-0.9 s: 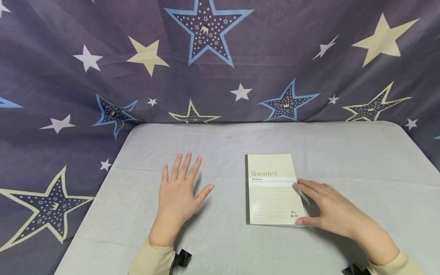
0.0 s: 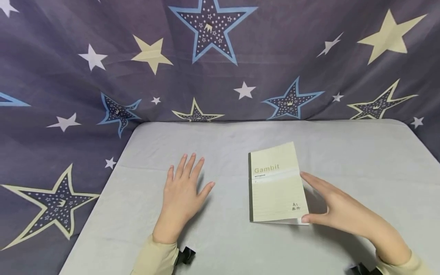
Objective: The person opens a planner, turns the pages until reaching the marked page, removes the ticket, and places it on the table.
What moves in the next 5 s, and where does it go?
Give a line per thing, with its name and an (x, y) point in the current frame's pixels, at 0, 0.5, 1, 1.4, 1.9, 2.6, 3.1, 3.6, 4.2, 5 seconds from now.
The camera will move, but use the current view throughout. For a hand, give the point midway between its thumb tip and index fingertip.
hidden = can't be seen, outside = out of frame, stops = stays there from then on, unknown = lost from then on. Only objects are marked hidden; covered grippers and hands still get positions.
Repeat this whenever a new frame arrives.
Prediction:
lined notebook with pale green cover: (276, 186) (265, 187) (248, 185) (249, 186) stops
left hand: (203, 170) (193, 164) (211, 180) (213, 193) (208, 198) (204, 195) (197, 185) (212, 189) (211, 197) (210, 197)
right hand: (294, 195) (245, 196) (237, 218) (263, 207) (285, 211) (282, 180) (238, 201) (242, 213) (290, 207) (286, 205)

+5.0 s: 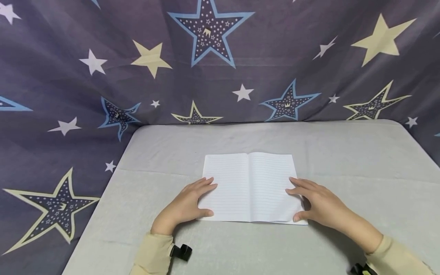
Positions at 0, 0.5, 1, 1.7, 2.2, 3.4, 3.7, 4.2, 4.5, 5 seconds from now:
left hand: (210, 198) (207, 195) (198, 174) (210, 197) (209, 197) (198, 178) (213, 185) (213, 197) (211, 198) (210, 198)
right hand: (285, 205) (266, 188) (235, 218) (287, 205) (284, 199) (237, 212) (241, 217) (281, 206) (284, 208) (281, 191)

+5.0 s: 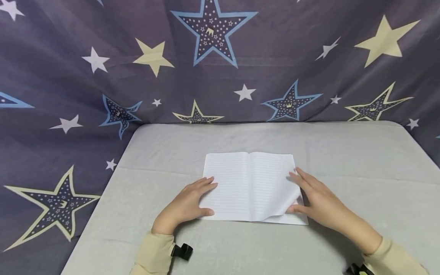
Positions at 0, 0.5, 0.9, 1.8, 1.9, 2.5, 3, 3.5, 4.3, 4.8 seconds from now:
left hand: (210, 197) (202, 194) (197, 184) (210, 195) (209, 196) unknown
right hand: (282, 191) (249, 195) (238, 216) (277, 207) (285, 206) (285, 202) (267, 185) (240, 211) (270, 209) (289, 204)

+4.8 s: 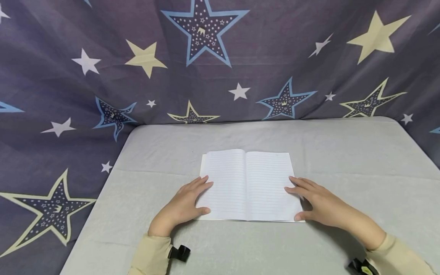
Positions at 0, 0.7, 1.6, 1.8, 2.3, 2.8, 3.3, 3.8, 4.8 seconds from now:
left hand: (207, 195) (204, 199) (198, 181) (211, 195) (208, 198) (205, 198) (206, 198) (200, 198) (209, 197)
right hand: (284, 202) (271, 183) (241, 212) (246, 207) (281, 204) (281, 203) (268, 186) (236, 207) (264, 207)

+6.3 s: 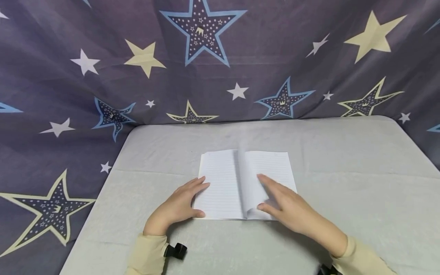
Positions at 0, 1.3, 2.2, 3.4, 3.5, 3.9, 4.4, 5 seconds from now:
right hand: (254, 189) (265, 209) (282, 201) (233, 209) (234, 214) (239, 218) (277, 200) (286, 201)

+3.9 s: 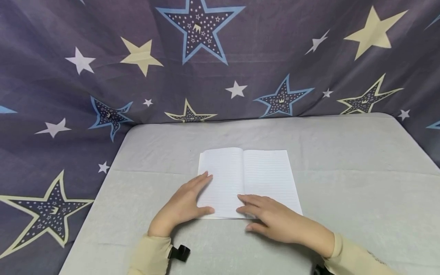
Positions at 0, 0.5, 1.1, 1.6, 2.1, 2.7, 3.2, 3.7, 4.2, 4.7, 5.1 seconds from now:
yellow paper ticket: hidden hidden hidden (264, 179) (264, 179) (264, 179) (264, 179) (264, 179) (263, 183) (262, 182) (286, 168)
left hand: (207, 191) (208, 196) (206, 197) (204, 197) (198, 197) (190, 183) (208, 196) unknown
right hand: (238, 217) (277, 200) (285, 200) (280, 182) (240, 198) (234, 215) (239, 207) (259, 166) (259, 159) (266, 157) (292, 143)

